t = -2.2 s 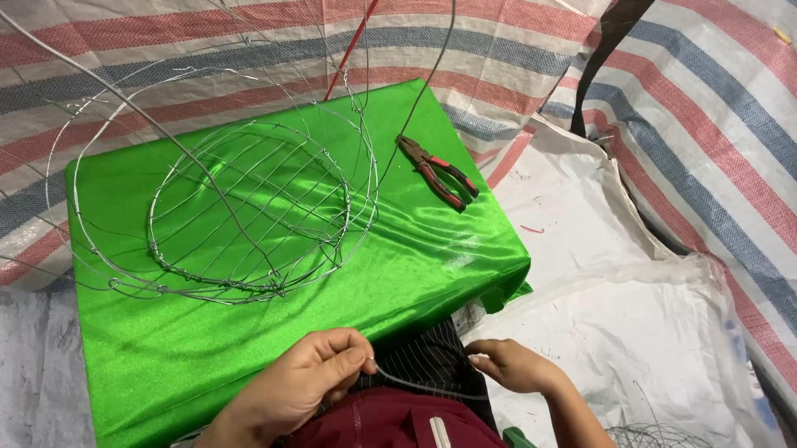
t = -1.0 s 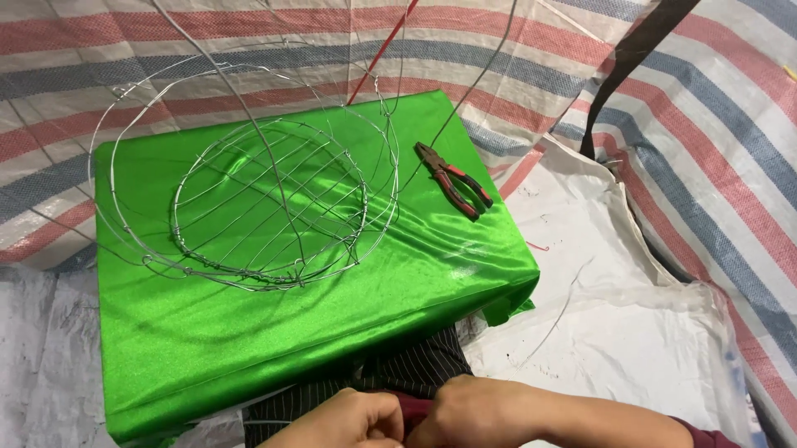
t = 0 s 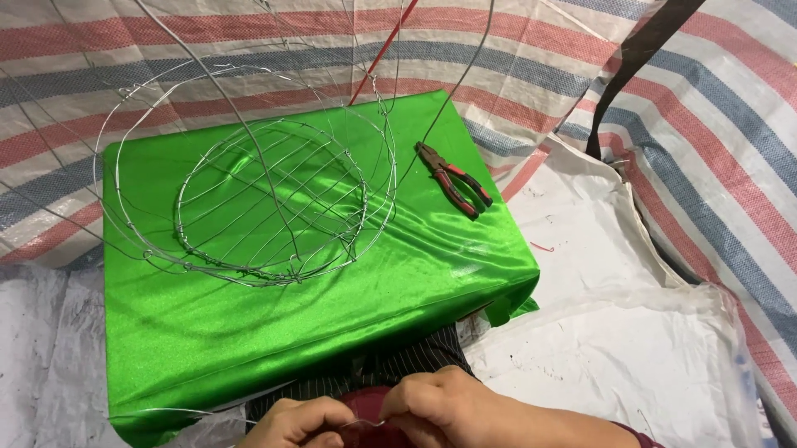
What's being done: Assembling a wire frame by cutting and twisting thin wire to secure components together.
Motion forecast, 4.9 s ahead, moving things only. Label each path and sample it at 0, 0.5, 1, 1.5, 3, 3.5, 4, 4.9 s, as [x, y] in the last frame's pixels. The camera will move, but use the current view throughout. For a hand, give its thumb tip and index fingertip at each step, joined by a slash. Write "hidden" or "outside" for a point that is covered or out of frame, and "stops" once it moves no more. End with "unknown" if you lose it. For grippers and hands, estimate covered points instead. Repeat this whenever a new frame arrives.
long thin silver wire strand: [370, 423] [341, 422] [350, 402] [342, 375] [470, 355] [490, 344] [388, 368] [398, 312]
left hand: [340, 441]/[357, 428] [329, 438]/[312, 428] [347, 414]/[348, 407] [336, 377]/[338, 366] unknown
right hand: [391, 430]/[380, 415] [359, 415]/[341, 415] [374, 411]/[357, 399] [360, 374]/[360, 371] [377, 398]/[377, 390] [395, 411]/[395, 404] [403, 356]/[400, 347] [437, 188]/[453, 185]

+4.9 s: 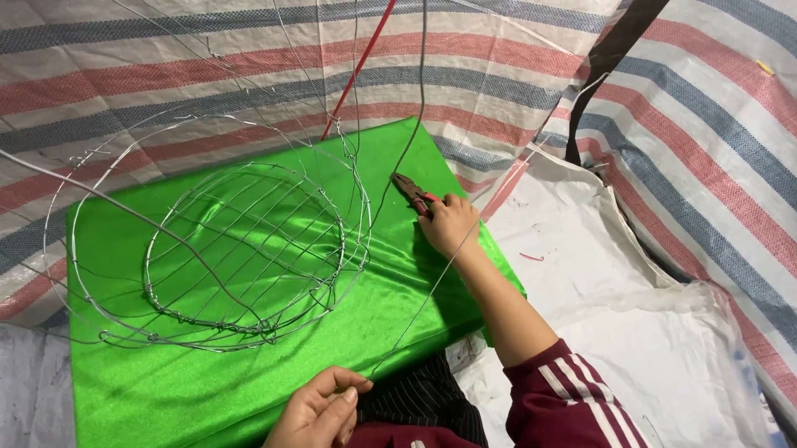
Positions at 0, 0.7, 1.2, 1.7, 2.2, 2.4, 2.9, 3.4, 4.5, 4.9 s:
red and black pliers: [418, 200] [461, 321] [418, 395] [408, 386] [410, 378] [410, 373] [412, 360] [415, 359] [415, 365] [421, 363]
long thin silver wire strand: [386, 357] [376, 355] [368, 380] [368, 366] [379, 351] [379, 344] [384, 332] [392, 329] [395, 332] [402, 331]
left hand: [355, 396]/[370, 392] [351, 381]/[366, 376] [350, 394]/[366, 393] [349, 385]/[364, 382] [360, 366]/[374, 361] [359, 361]/[373, 354] [366, 347]/[377, 343] [374, 341]/[386, 340] [380, 342]/[391, 337] [387, 353]/[398, 328]
right hand: [419, 216]/[435, 211] [480, 354]/[495, 344] [459, 434]/[466, 410] [438, 423]/[452, 403] [429, 413]/[446, 399] [428, 409]/[443, 394] [427, 396]/[445, 387] [422, 401]/[412, 356] [414, 400]/[418, 368] [414, 386]/[434, 362]

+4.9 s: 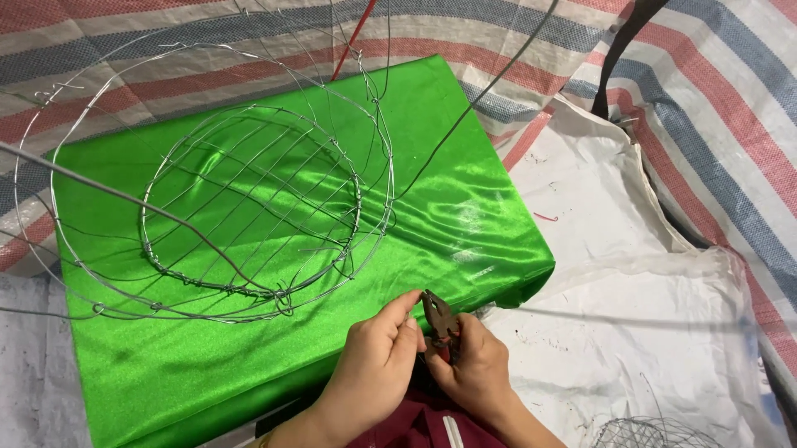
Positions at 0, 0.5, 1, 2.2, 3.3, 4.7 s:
red and black pliers: [443, 329] [451, 320] [462, 369] hidden [450, 363] [448, 369]
long thin silver wire strand: [425, 295] [433, 297] [452, 319] [467, 334] [427, 327] [427, 343]
left hand: [413, 322]/[423, 294] [443, 336]/[434, 288] [438, 339]/[453, 323] [448, 338]/[468, 331] [408, 343]/[418, 345] [409, 350]/[414, 368]
right hand: [433, 349]/[454, 326] [436, 340]/[458, 334] [444, 403]/[446, 375] outside [462, 415]/[462, 390] [454, 412]/[465, 387]

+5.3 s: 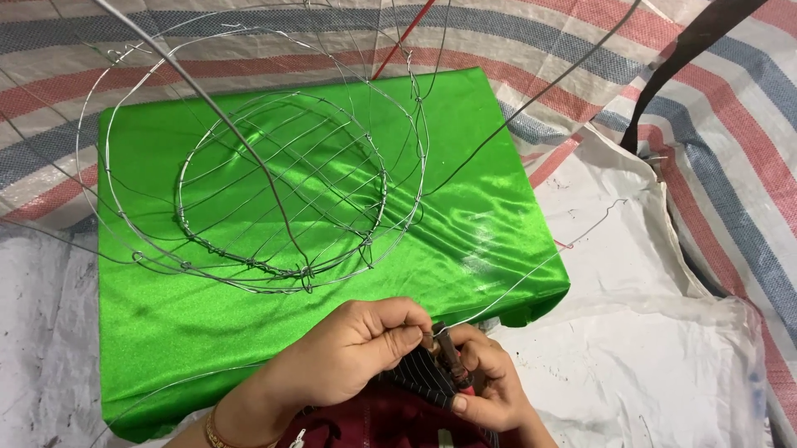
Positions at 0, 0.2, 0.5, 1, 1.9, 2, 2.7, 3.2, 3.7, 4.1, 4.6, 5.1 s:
red and black pliers: [453, 362] [455, 362] [456, 361] [456, 360] [456, 367] [457, 365] [465, 362] [462, 360] [468, 331] [488, 308] [492, 284] [489, 276]
long thin silver wire strand: [441, 331] [442, 331] [443, 331] [442, 325] [451, 332] [451, 330] [456, 326] [459, 323] [464, 310] [455, 309] [447, 288] [444, 275]
left hand: [422, 336]/[427, 351] [425, 337]/[431, 351] [426, 336]/[431, 351] [425, 331]/[431, 343] [440, 330]/[438, 351] [440, 326]/[436, 347] [445, 327]/[448, 343] [441, 325]/[446, 327] [450, 343]/[448, 303] [464, 340]/[454, 303] [456, 296]/[456, 289] [451, 285]/[446, 305]
right hand: [454, 402]/[468, 383] [456, 401]/[469, 382] [457, 401]/[470, 380] [450, 395]/[469, 379] [436, 385]/[456, 376] [438, 381]/[457, 374] [452, 411]/[436, 370] [440, 386]/[445, 367] [451, 337]/[471, 328] [505, 295]/[523, 316] [537, 273]/[542, 289] [518, 281]/[530, 282]

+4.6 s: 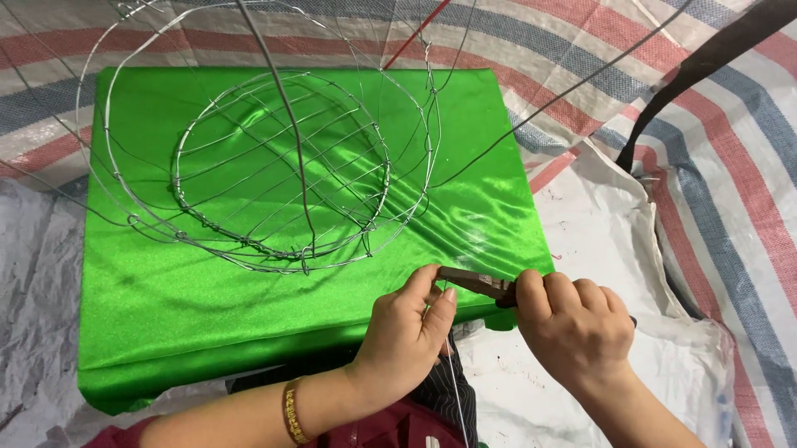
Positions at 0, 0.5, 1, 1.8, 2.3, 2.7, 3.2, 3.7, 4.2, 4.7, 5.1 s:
red and black pliers: [488, 286] [484, 278] [485, 341] [484, 412] [470, 421] [476, 421] [467, 414] [463, 400] [462, 380] [493, 327] [496, 347]
long thin silver wire strand: [443, 286] [440, 273] [469, 302] [478, 370] [458, 371] [469, 373] [462, 365] [461, 343] [455, 335] [466, 317] [495, 317]
left hand: [452, 295]/[452, 287] [448, 283]/[441, 303] [454, 315]/[467, 314] [464, 373]/[475, 370] [453, 376]/[435, 390] [462, 375]/[442, 393] [458, 372]/[445, 384] [453, 347]/[443, 364] [443, 338]/[444, 343] [471, 383]/[480, 332] [479, 358]/[495, 317]
right hand: [535, 279]/[538, 295] [513, 285]/[524, 288] [468, 374]/[469, 341] outside outside outside outside/[426, 439] outside/[431, 439] [445, 404]/[457, 388] [511, 325]/[522, 322] [481, 352]/[494, 334]

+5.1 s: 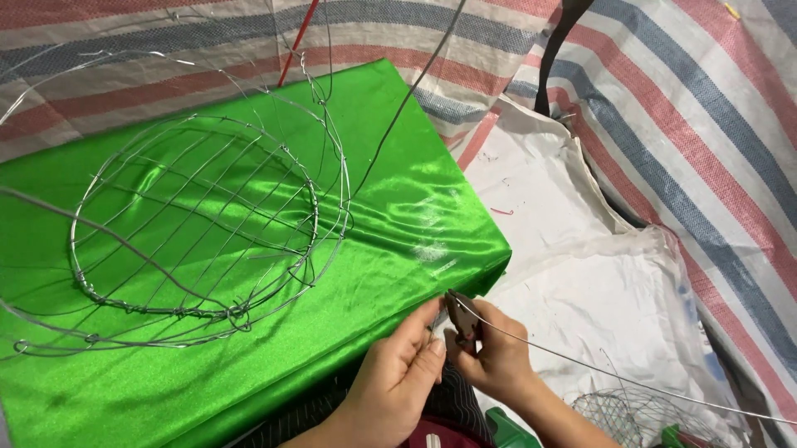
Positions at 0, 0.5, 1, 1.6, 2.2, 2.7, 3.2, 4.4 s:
red and black pliers: [463, 322] [482, 410] [468, 409] [468, 314] [479, 323] [501, 393] outside [443, 306]
long thin silver wire strand: [451, 296] [475, 379] [468, 386] [444, 306] [454, 330] [480, 404] outside [431, 303]
left hand: [441, 343]/[448, 297] [447, 394]/[467, 360] [429, 379]/[461, 350] [411, 333]/[436, 291] [420, 354]/[449, 320] [429, 426]/[462, 417] outside [421, 334]/[434, 348]
right hand: [451, 331]/[458, 310] outside/[461, 439] [436, 419]/[444, 400] [483, 311]/[482, 300] [483, 291]/[499, 294] [491, 395]/[485, 385] outside [436, 306]/[454, 298]

